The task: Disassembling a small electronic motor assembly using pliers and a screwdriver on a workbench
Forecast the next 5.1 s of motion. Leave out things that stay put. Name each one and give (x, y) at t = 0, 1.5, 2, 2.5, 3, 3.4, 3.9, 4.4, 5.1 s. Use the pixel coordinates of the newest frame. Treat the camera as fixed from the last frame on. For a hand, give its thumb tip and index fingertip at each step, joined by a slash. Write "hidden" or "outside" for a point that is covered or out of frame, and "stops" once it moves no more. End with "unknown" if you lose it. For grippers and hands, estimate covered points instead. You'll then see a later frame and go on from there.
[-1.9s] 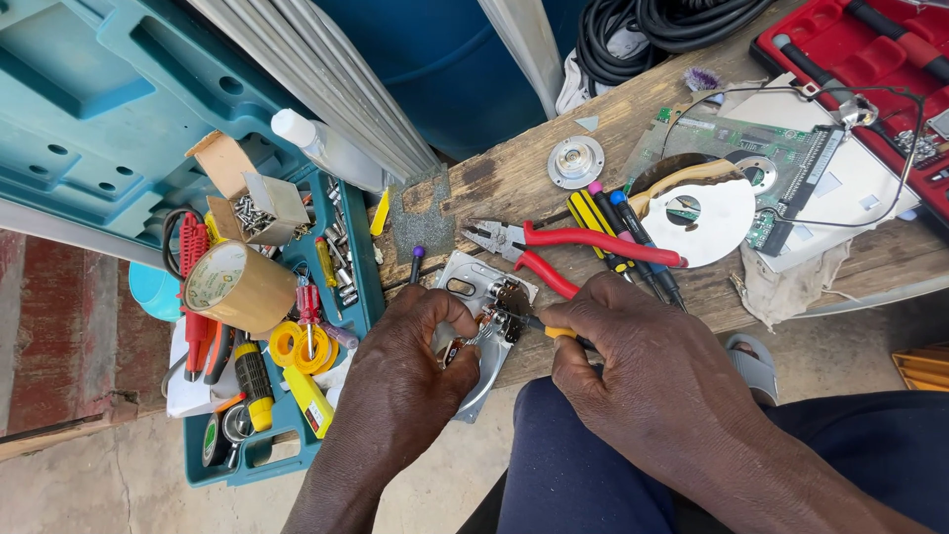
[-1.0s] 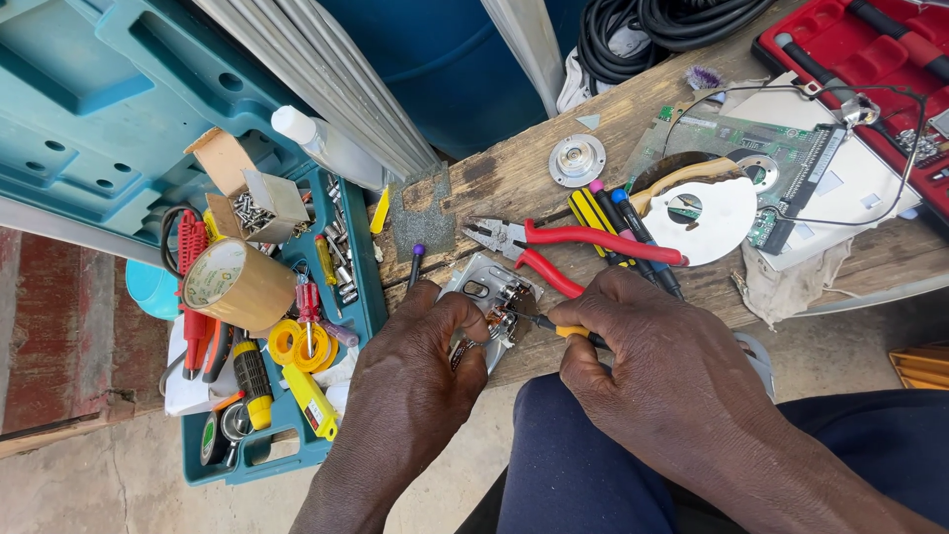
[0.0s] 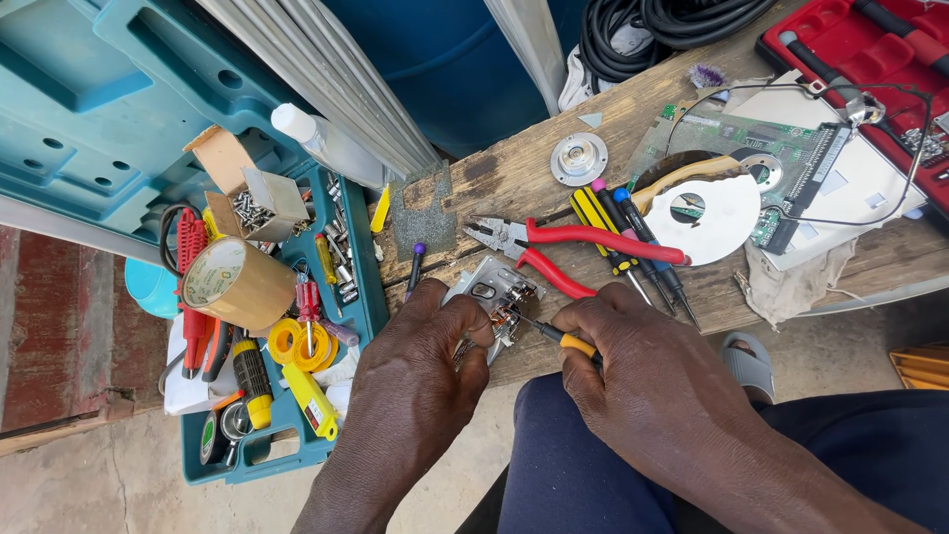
silver metal hard drive chassis with actuator: (494, 309) (494, 307) (494, 305) (493, 302) (490, 304) (477, 298) (482, 291) (500, 302) (497, 301)
black and orange precision screwdriver with yellow cap: (586, 349) (556, 347) (557, 345) (580, 351) (597, 333) (605, 301) (602, 237) (612, 246) (587, 252)
left hand: (475, 348)/(480, 343) (471, 355)/(478, 348) (473, 351)/(478, 347) (473, 349)/(478, 342) (473, 354)/(472, 314) (485, 353)/(458, 258) (471, 344)/(464, 240) (489, 351)/(484, 257) (486, 348)/(481, 258)
right hand: (570, 356)/(557, 330) (553, 354)/(544, 355) (552, 356)/(542, 353) (561, 357)/(549, 347) (577, 341)/(565, 325) (586, 310)/(599, 292) (615, 257)/(612, 228) (604, 253)/(625, 227) (577, 249)/(580, 246)

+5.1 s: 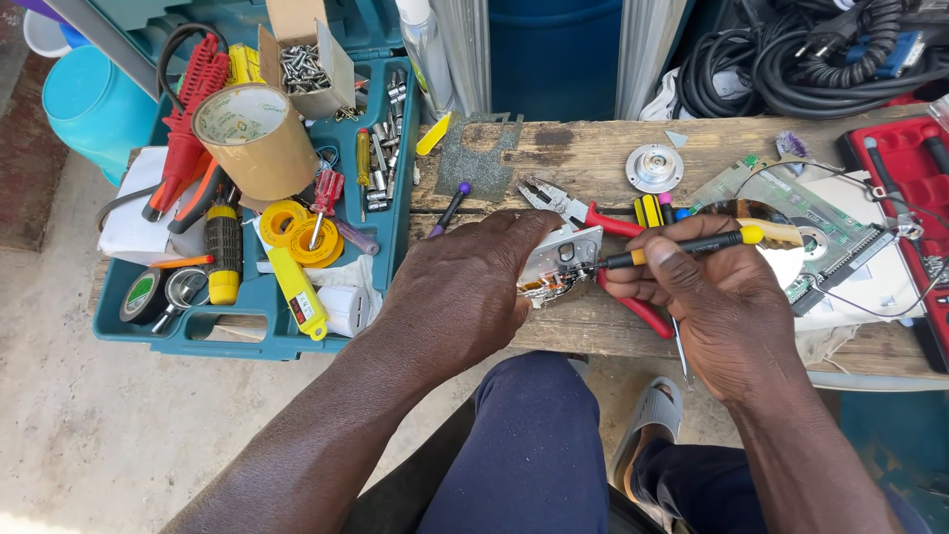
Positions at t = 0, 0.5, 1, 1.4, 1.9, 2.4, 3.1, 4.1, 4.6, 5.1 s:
right hand: (656, 244)/(650, 244) (661, 238)/(652, 241) (652, 237)/(634, 245) (643, 242)/(638, 248) (648, 235)/(646, 245) (651, 243)/(640, 252) (642, 246)/(634, 250) (646, 247)/(643, 254) (644, 246)/(661, 253) (641, 244)/(625, 267)

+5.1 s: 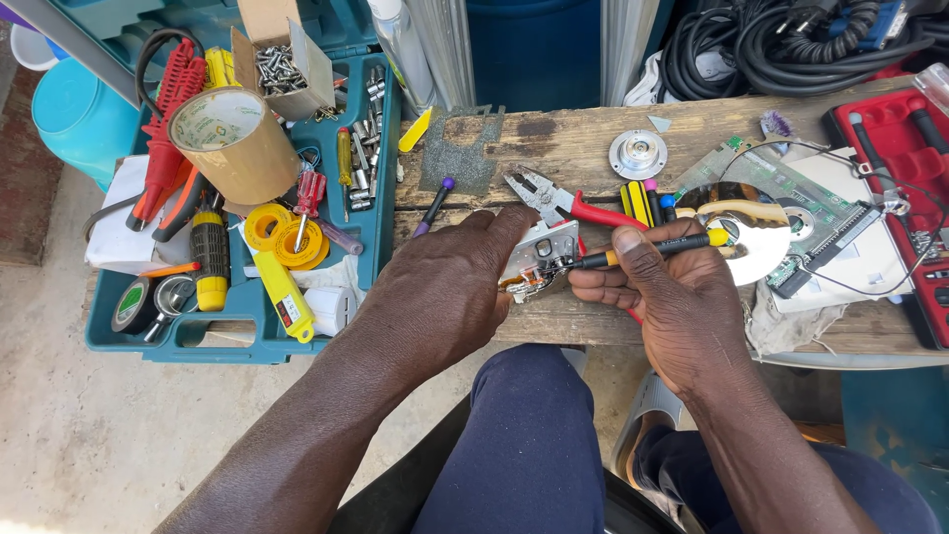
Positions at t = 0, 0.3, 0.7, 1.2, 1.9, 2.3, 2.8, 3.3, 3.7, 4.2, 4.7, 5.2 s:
silver metal hard drive chassis with actuator: (534, 257) (534, 256) (538, 259) (540, 259) (549, 266) (544, 260) (541, 251) (549, 269) (556, 276) (561, 284) (556, 266) (555, 260)
black and orange precision screwdriver with yellow cap: (633, 252) (634, 252) (631, 254) (689, 242) (680, 251) (708, 248) (679, 247) (695, 255) (679, 258) (680, 262) (664, 285) (661, 291)
left hand: (498, 302)/(532, 216) (498, 301)/(533, 219) (491, 299)/(531, 220) (499, 312)/(535, 217) (512, 299)/(541, 241) (495, 282)/(526, 239) (486, 276)/(515, 238) (504, 299)/(533, 260) (511, 310)/(541, 249) (515, 313)/(554, 267) (528, 309)/(544, 246) (513, 281)/(532, 252)
right hand: (622, 233)/(609, 256) (622, 235)/(629, 247) (617, 238)/(627, 245) (689, 221)/(682, 231) (678, 227)/(676, 241) (708, 218)/(709, 236) (670, 223)/(660, 235) (687, 239)/(688, 224) (673, 243)/(665, 233) (670, 249)/(666, 237) (618, 286)/(622, 277) (607, 298)/(618, 280)

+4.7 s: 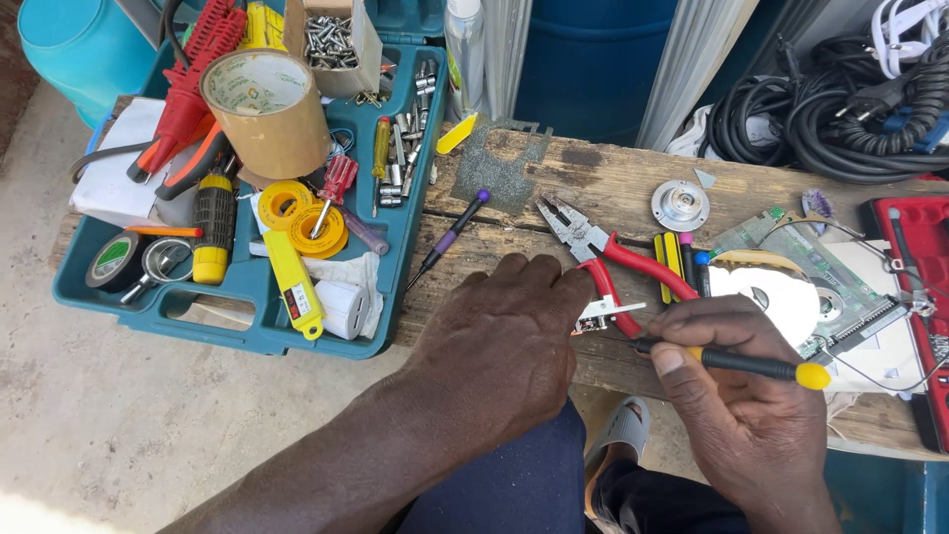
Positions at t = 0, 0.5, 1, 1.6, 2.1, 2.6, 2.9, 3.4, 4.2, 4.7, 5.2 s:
silver metal hard drive chassis with actuator: (599, 313) (597, 306) (593, 303) (587, 297) (568, 268) (567, 266) (565, 265) (562, 262) (556, 260) (670, 282) (661, 287)
black and orange precision screwdriver with yellow cap: (715, 357) (710, 363) (702, 356) (694, 357) (676, 336) (660, 337) (650, 348) (601, 358) (601, 373) (633, 337) (624, 342)
left hand: (562, 352)/(589, 290) (549, 319)/(574, 293) (539, 320)/(569, 287) (547, 328)/(591, 240) (550, 291)/(557, 198) (547, 286)/(553, 196) (547, 286)/(548, 195) (547, 286)/(546, 194) (535, 289)/(538, 200) (626, 346)/(645, 318) (642, 400)/(688, 350)
right hand: (663, 348)/(670, 340) (648, 358)/(665, 342) (645, 348)/(660, 339) (651, 347)/(651, 338) (641, 332)/(655, 317) (638, 332)/(634, 312) (622, 337)/(635, 324) (579, 358)/(595, 338) (566, 396)/(564, 343) (622, 351)/(643, 286) (639, 360)/(687, 290)

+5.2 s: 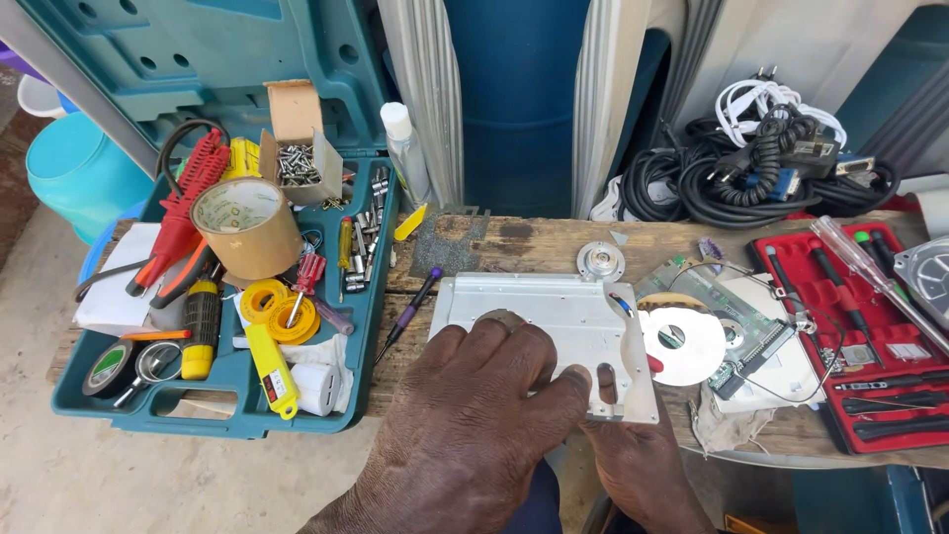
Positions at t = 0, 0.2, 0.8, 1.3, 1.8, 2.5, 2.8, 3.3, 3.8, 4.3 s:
silver metal hard drive chassis with actuator: (549, 334) (563, 341) (502, 314) (479, 311) (482, 311) (474, 331) (511, 366) (506, 381) (520, 375) (528, 371)
black and orange precision screwdriver with yellow cap: (557, 384) (555, 386) (549, 393) (579, 364) (585, 357) (624, 344) (639, 339) (607, 350) (610, 364) (589, 387)
left hand: (547, 428)/(572, 381) (536, 446)/(578, 398) (485, 331)/(473, 305) (458, 325)/(449, 303) (452, 335)/(465, 282) (466, 314)/(454, 265) (506, 336)/(503, 298) (478, 316)/(516, 294) (504, 358)/(510, 331) (517, 365)/(522, 333)
right hand: (576, 400)/(613, 332) (586, 380)/(608, 305) (543, 407)/(548, 390) (578, 382)/(567, 348) (579, 371)/(576, 338) (605, 357)/(584, 343) (614, 322)/(581, 348) (560, 328)/(549, 340) (569, 373)/(549, 342) (523, 392)/(536, 326)

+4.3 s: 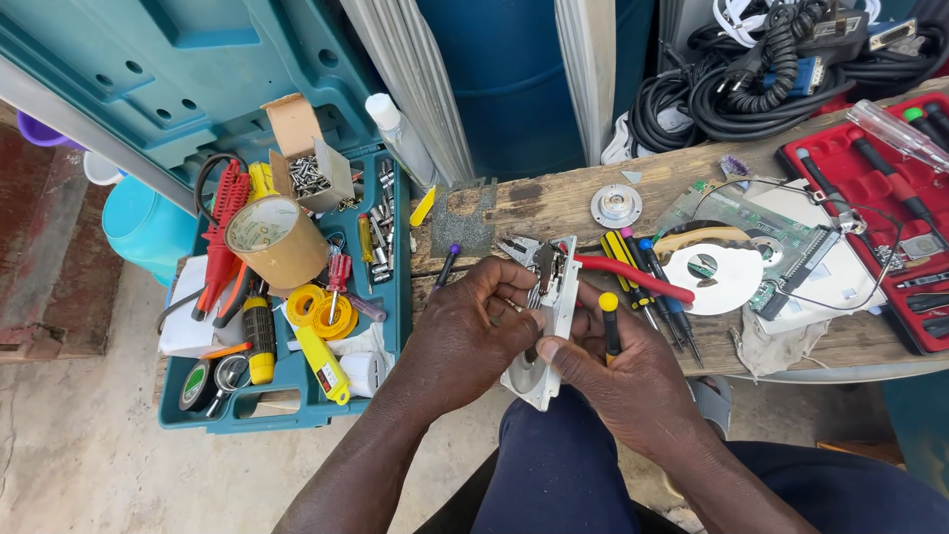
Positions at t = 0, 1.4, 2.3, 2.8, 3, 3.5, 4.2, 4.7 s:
silver metal hard drive chassis with actuator: (549, 323) (538, 324) (545, 307) (539, 304) (537, 304) (533, 304) (518, 301) (531, 290)
black and orange precision screwdriver with yellow cap: (611, 329) (592, 352) (606, 353) (599, 361) (597, 363) (592, 366) (586, 371) (653, 339)
left hand: (535, 319)/(537, 289) (525, 305)/(525, 295) (534, 315)/(523, 290) (522, 297)/(526, 238) (526, 297)/(531, 236) (514, 300)/(523, 252) (496, 306)/(530, 238) (481, 287)/(528, 247)
right hand: (545, 344)/(551, 280) (522, 377)/(546, 279) (542, 367)/(542, 284) (529, 377)/(544, 286) (530, 380)/(547, 283) (526, 383)/(553, 289) (518, 389)/(541, 288) (578, 321)/(599, 268)

